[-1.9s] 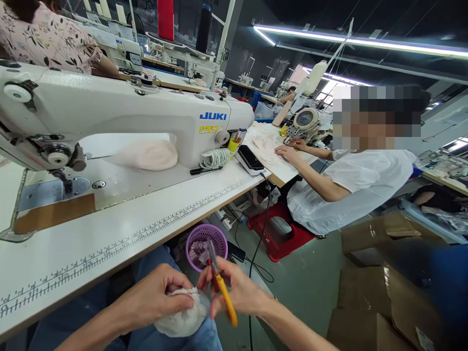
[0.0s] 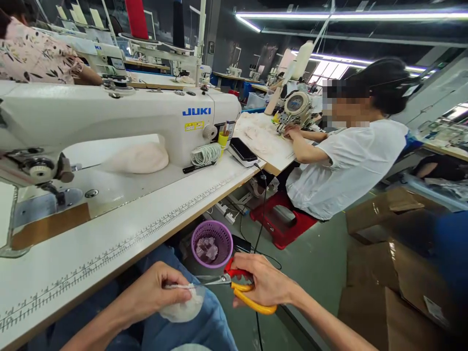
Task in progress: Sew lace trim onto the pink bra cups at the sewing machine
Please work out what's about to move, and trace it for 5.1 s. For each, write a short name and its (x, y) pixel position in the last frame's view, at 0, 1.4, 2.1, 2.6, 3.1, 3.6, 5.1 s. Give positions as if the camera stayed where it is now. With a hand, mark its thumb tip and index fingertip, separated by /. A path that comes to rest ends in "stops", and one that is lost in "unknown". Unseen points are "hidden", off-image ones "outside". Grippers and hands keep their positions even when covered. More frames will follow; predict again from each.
red and yellow handled scissors: (238, 285) (226, 294) (223, 295) (224, 289) (220, 286) (176, 199) (179, 198)
sewn pale pink lace bra cup: (183, 302) (178, 317) (179, 321) (178, 324) (171, 329) outside outside
left hand: (195, 294)/(194, 303) (186, 304)/(182, 324) (187, 304)/(169, 324) (186, 307)/(178, 328) (180, 315)/(177, 329) outside outside
right hand: (231, 307)/(230, 279) (221, 318)/(219, 287) (217, 315)/(218, 285) (215, 312)/(218, 284) (216, 305)/(220, 282) (179, 202)/(179, 197) outside

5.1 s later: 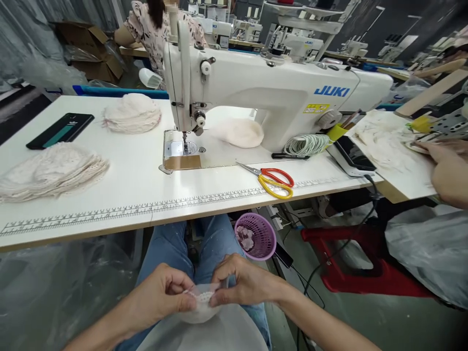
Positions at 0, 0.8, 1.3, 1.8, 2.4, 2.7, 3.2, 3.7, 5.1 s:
sewn pale pink lace bra cup: (200, 302) (182, 279) (169, 284) (166, 285) (177, 272) (174, 283) (178, 288) (173, 281) (170, 273)
left hand: (202, 308)/(198, 309) (187, 288)/(185, 294) (170, 287)/(169, 306) (173, 276)/(167, 292) (169, 258)/(167, 242) (181, 277)/(178, 282) (179, 300)/(179, 297) (173, 289)/(185, 288) (174, 282)/(176, 287)
right hand: (210, 308)/(209, 303) (197, 284)/(199, 280) (185, 283)/(185, 281) (185, 269)/(186, 265) (188, 254)/(194, 255) (185, 281)/(191, 272) (191, 279)/(195, 278) (192, 269)/(197, 272) (177, 279)/(182, 277)

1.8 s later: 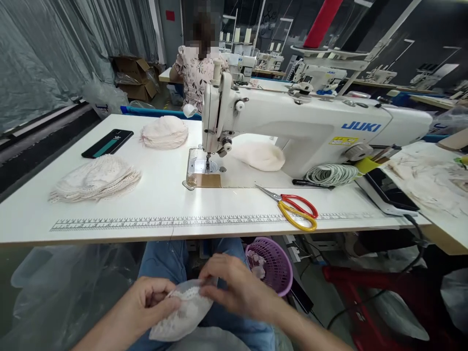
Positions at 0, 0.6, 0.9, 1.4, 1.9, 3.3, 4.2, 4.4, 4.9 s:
sewn pale pink lace bra cup: (183, 309) (203, 289) (200, 302) (202, 315) (199, 308) (194, 303) (184, 298) (183, 297) (184, 292)
left hand: (188, 299)/(179, 316) (186, 279)/(183, 260) (195, 302)/(190, 307) (190, 329)/(190, 325) (186, 314)/(197, 316) (186, 306)/(187, 312) (169, 284)/(180, 289) (164, 280)/(177, 287) (155, 312)/(169, 301)
right hand: (200, 293)/(200, 289) (206, 278)/(210, 280) (201, 309)/(205, 298) (206, 307)/(208, 306) (208, 296)/(211, 299) (192, 304)/(194, 302) (199, 273)/(200, 277) (199, 272)/(200, 277) (189, 273)/(192, 279)

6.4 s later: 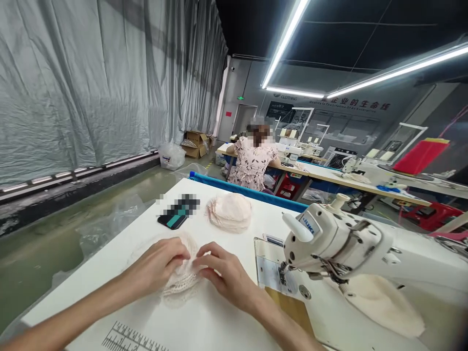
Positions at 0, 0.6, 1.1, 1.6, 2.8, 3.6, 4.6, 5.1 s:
pale lace piece: (178, 268) (177, 269) outside hidden hidden hidden outside outside
pale lace piece: (180, 270) (180, 271) outside outside hidden hidden outside outside
left hand: (183, 254)/(188, 264) (180, 251)/(181, 263) outside/(214, 346) unknown
right hand: (201, 270)/(192, 269) (195, 253)/(189, 255) outside unknown

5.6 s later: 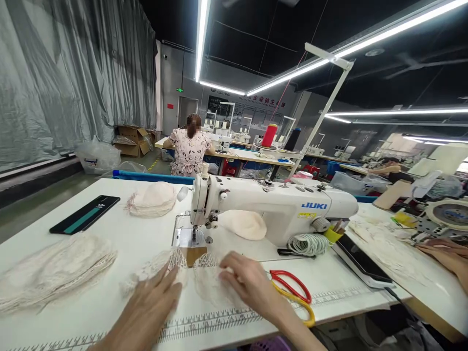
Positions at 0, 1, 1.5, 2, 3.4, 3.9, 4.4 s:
pale lace piece: (156, 273) hidden hidden hidden (168, 268) stops
pale lace piece: (214, 280) (248, 267) stops
sheer pink mesh cup lining: hidden hidden (242, 229) (276, 263) outside outside (245, 296)
right hand: (227, 271)/(226, 272) (233, 264)/(230, 250) (242, 223)/(243, 226) (286, 229)/(282, 242) outside outside (265, 279)/(267, 291)

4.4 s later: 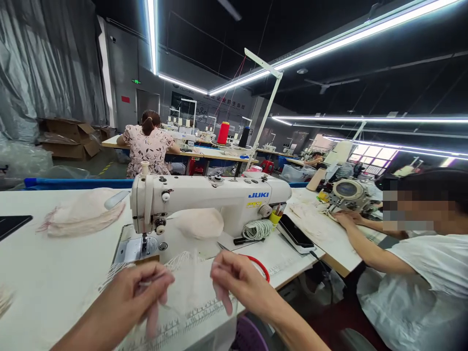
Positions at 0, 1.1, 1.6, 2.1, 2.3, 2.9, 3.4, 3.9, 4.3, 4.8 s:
pale lace piece: (117, 278) (117, 278) (117, 278) (117, 278) (117, 278) (117, 303) (142, 288) (145, 288) (140, 293) (132, 290)
sheer pink mesh cup lining: (189, 297) (199, 257) (188, 295) outside outside (109, 307) (137, 285) (144, 284) (137, 286) (130, 285)
left hand: (182, 267)/(169, 290) (191, 254)/(196, 254) (186, 277)/(185, 267) outside outside (116, 269)/(110, 276) (135, 258)/(128, 271) (133, 260)/(132, 269) (135, 264)/(138, 266) (115, 256)/(128, 253)
right hand: (209, 274)/(212, 285) (208, 223)/(206, 225) (191, 263)/(195, 277) outside outside (145, 281)/(139, 286) (168, 265)/(158, 271) (173, 266)/(158, 263) (147, 274)/(148, 268) (136, 285)/(146, 266)

